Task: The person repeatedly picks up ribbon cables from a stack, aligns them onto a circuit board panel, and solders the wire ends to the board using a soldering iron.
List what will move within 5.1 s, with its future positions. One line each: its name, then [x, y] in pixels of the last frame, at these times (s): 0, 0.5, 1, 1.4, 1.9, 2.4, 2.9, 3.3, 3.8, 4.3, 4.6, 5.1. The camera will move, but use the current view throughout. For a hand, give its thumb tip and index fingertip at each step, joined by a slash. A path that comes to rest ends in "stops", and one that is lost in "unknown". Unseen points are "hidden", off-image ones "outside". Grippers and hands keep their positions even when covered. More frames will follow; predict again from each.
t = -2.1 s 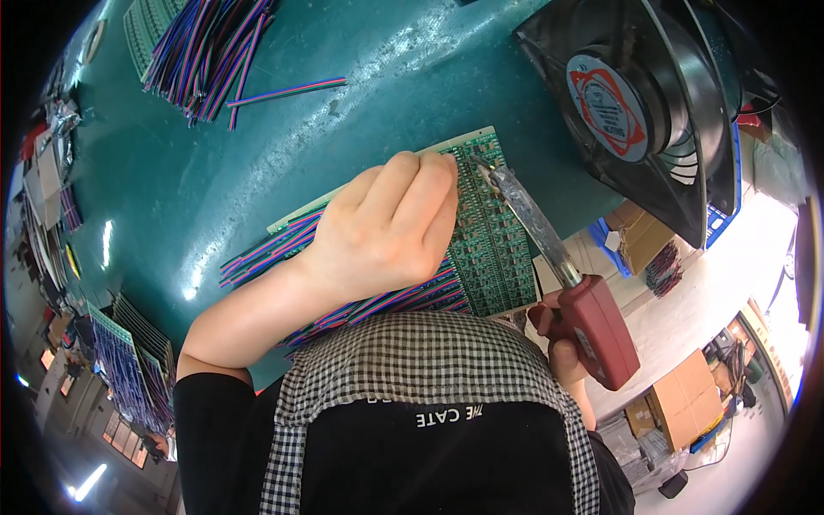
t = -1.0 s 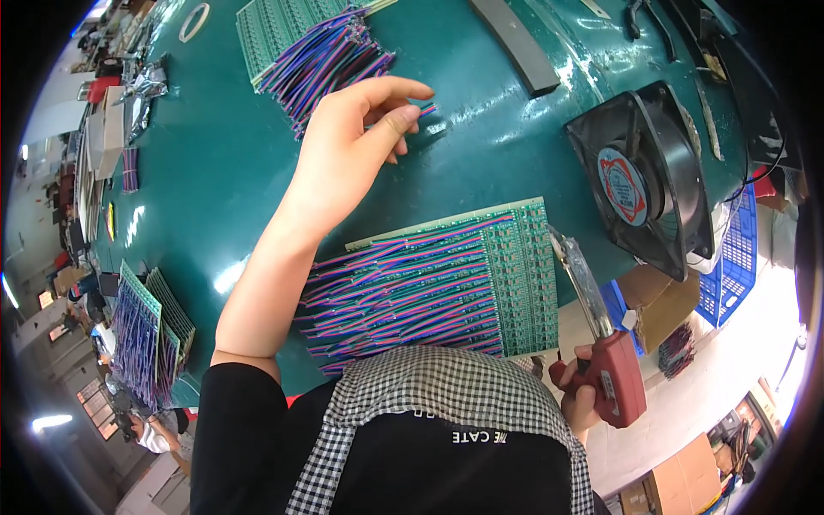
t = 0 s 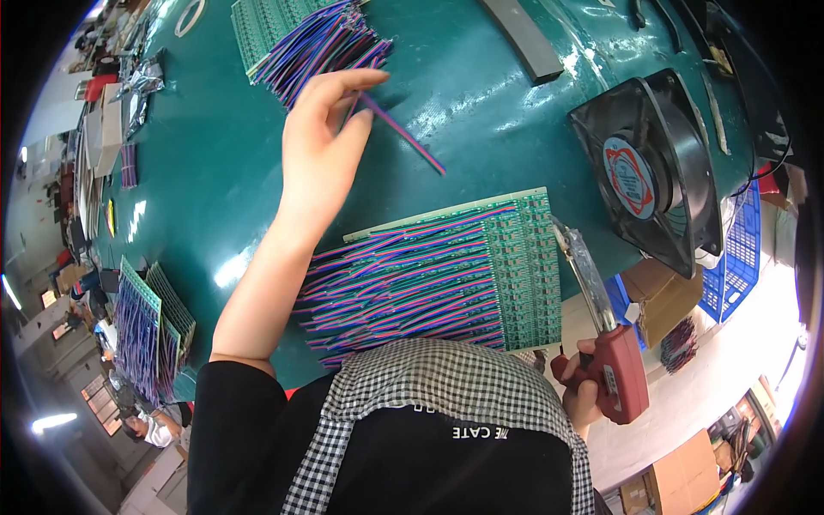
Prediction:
red-handled soldering gun: [613, 337] [612, 340] [610, 339] [603, 339] [598, 339] [598, 344] [591, 344] [592, 352] [592, 352] [594, 349] [598, 349] [607, 345]
multicolored ribbon cable: [402, 131] [422, 166] [457, 198] [485, 226] [482, 231] [483, 234] [483, 232] hidden hidden hidden hidden hidden
left hand: [362, 112]/[378, 69] [425, 174]/[433, 160] [487, 229]/[512, 213] [487, 247]/[512, 219] [485, 242]/[514, 220] [484, 242]/[514, 218] [487, 244]/[515, 218] [489, 248]/[515, 221] [489, 249]/[513, 222] [489, 250]/[512, 225] [494, 246]/[509, 229] [493, 256]/[515, 231]
right hand: [582, 388]/[595, 339] [581, 392]/[593, 341] [581, 388]/[586, 337] [574, 386]/[582, 341] [556, 392]/[597, 333] [556, 395]/[597, 339] [540, 390]/[588, 344] [545, 393]/[585, 351] [549, 401]/[590, 350] [550, 396]/[596, 343] [564, 395]/[595, 343] [575, 397]/[596, 341]

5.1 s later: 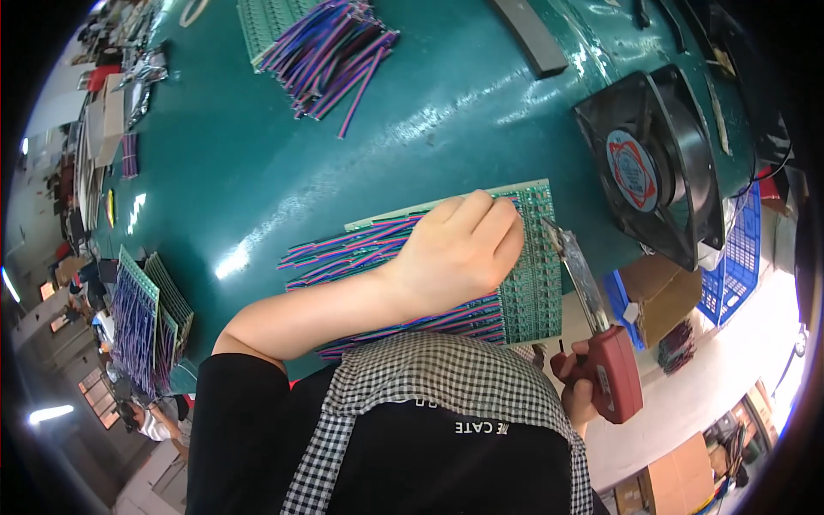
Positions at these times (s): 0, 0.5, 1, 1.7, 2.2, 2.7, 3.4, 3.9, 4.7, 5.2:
red-handled soldering gun: [605, 337] [605, 339] [610, 336] [608, 340] [603, 347] [594, 347] [593, 354] [585, 353] [595, 353] [601, 342]
multicolored ribbon cable: [362, 93] [375, 75] [379, 106] [503, 211] hidden hidden hidden hidden hidden hidden
left hand: [491, 245]/[514, 219] [375, 78]/[370, 68] [344, 128]/[371, 109] [492, 218]/[505, 202] [485, 244]/[510, 219] [488, 239]/[503, 222] [491, 240]/[515, 223] [496, 234]/[506, 222] [495, 236]/[503, 226] [489, 231]/[503, 207]
right hand: [574, 390]/[595, 334] [575, 388]/[590, 337] [579, 385]/[591, 339] [576, 391]/[591, 333] [575, 393]/[576, 350] [554, 393]/[573, 347] [537, 400]/[575, 351] [539, 398]/[582, 353] [559, 392]/[570, 364] [565, 387]/[581, 345]

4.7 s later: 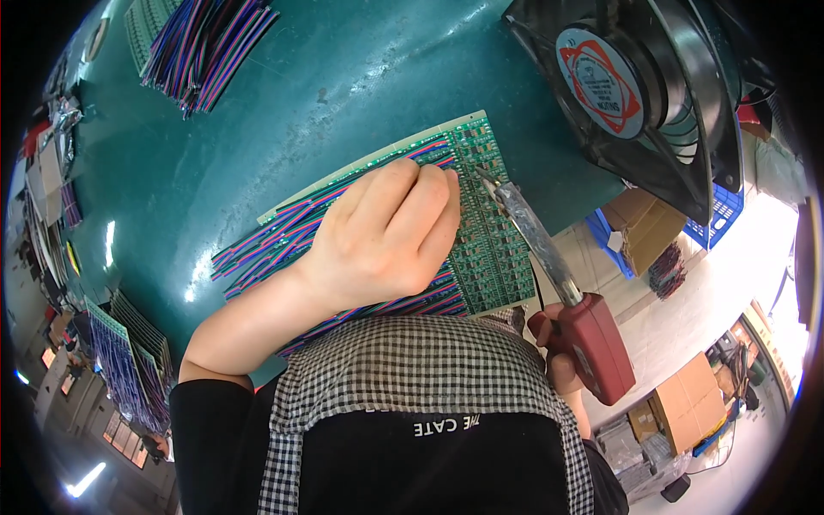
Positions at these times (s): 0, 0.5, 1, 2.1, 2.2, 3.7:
red-handled soldering gun: [579, 308] [585, 296] [582, 285] [565, 272] [558, 268] hidden
left hand: [430, 193]/[436, 180] [418, 191]/[429, 159] [404, 205]/[443, 158] [418, 197]/[445, 153] [416, 198]/[441, 155] [276, 33]/[274, 19]
right hand: [542, 358]/[553, 321] [548, 355]/[562, 299] [536, 350]/[573, 274] [519, 330]/[560, 277] [517, 326]/[555, 273] unknown

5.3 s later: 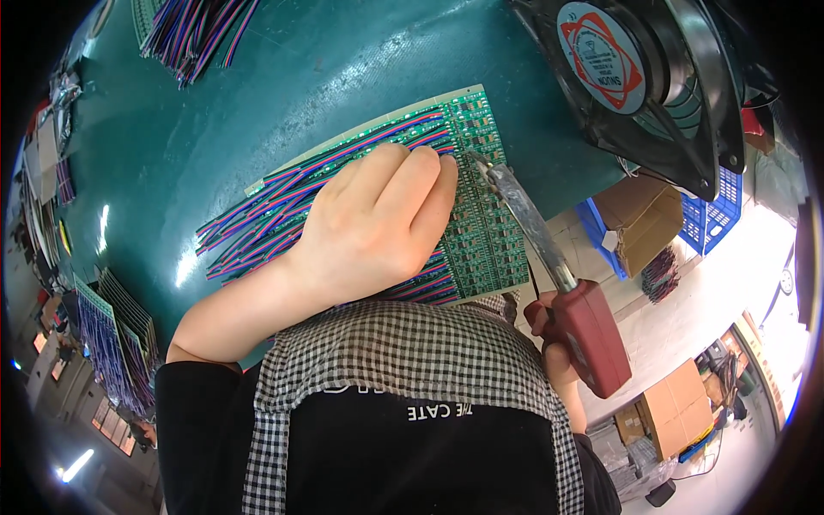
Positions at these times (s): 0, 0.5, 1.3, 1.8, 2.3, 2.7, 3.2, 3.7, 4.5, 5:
red-handled soldering gun: [573, 296] [569, 294] [565, 299] [578, 298] [591, 292] [589, 288] [587, 296] [575, 301] [558, 298] [563, 301]
multicolored ribbon cable: [242, 26] [242, 26] [242, 26] [242, 26] [242, 26] [288, 16] outside hidden hidden hidden
left hand: [425, 187]/[437, 163] [421, 193]/[444, 159] [428, 181]/[432, 166] [423, 186]/[439, 161] [348, 87]/[351, 60] [273, 60]/[283, 33] [296, 6]/outside [424, 211]/[450, 178] [428, 203]/[451, 172] [428, 203]/[450, 174]
right hand: [519, 351]/[563, 294] [517, 350]/[561, 294] [514, 352]/[555, 299] [530, 356]/[557, 296] [561, 351]/[565, 286] [558, 351]/[564, 282] [553, 357]/[565, 290] [540, 356]/[553, 302] [514, 353]/[555, 299] [516, 354]/[554, 302]

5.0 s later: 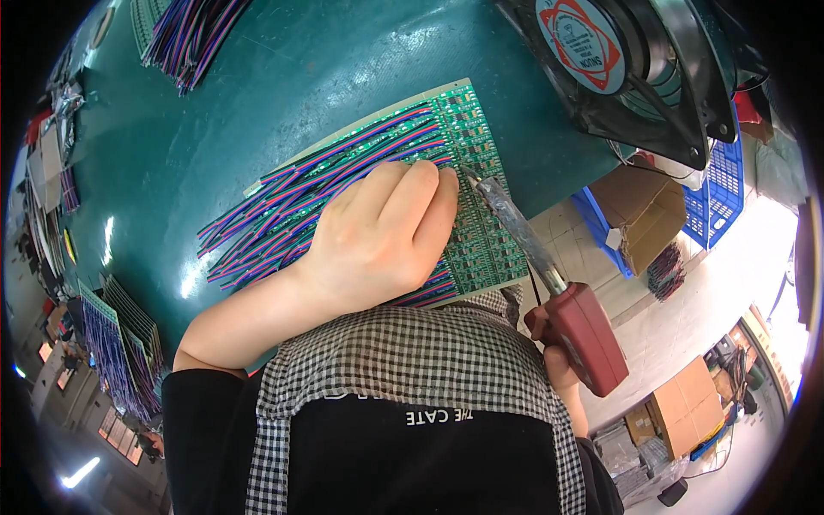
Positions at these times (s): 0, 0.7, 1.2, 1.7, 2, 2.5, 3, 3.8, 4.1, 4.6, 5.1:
red-handled soldering gun: [565, 299] [570, 303] [562, 300] [580, 305] [594, 300] [585, 286] [586, 290] [571, 302] [568, 304] [563, 301] [574, 306]
multicolored ribbon cable: hidden hidden hidden hidden hidden outside [266, 26] hidden hidden hidden hidden
left hand: [423, 203]/[443, 172] [423, 207]/[444, 173] [427, 197]/[442, 175] [425, 191]/[430, 181] [429, 216]/[446, 184] [240, 11]/[236, 11] [265, 15]/[273, 6] [426, 211]/[441, 183] [428, 215]/[446, 191] [425, 213]/[443, 188] [422, 216]/[444, 187]
right hand: [520, 355]/[557, 301] [523, 359]/[561, 301] [519, 355]/[558, 301] [530, 360]/[556, 303] [567, 361]/[562, 292] [550, 351]/[566, 289] [556, 354]/[565, 287] [532, 359]/[561, 299] [528, 361]/[567, 298] [522, 358]/[559, 303] [528, 363]/[569, 298]

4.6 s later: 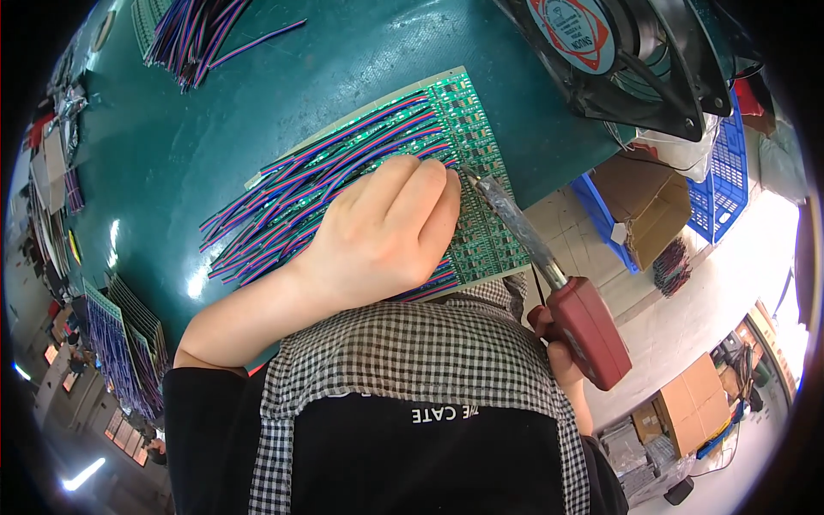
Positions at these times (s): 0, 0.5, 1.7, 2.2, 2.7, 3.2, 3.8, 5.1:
red-handled soldering gun: [566, 294] [577, 297] [561, 295] [570, 299] [567, 299] [569, 302] [600, 301] [574, 305]
left hand: [424, 204]/[441, 177] [421, 207]/[442, 176] [428, 203]/[437, 181] [423, 211]/[445, 179] [427, 210]/[446, 180] [428, 209]/[446, 182] [429, 226]/[451, 192] [427, 219]/[449, 190]
right hand: [525, 351]/[562, 295] [531, 356]/[572, 290] [523, 351]/[557, 297] [529, 353]/[569, 294] [526, 353]/[561, 299] [524, 356]/[558, 302] [563, 361]/[573, 296] [534, 363]/[573, 295]

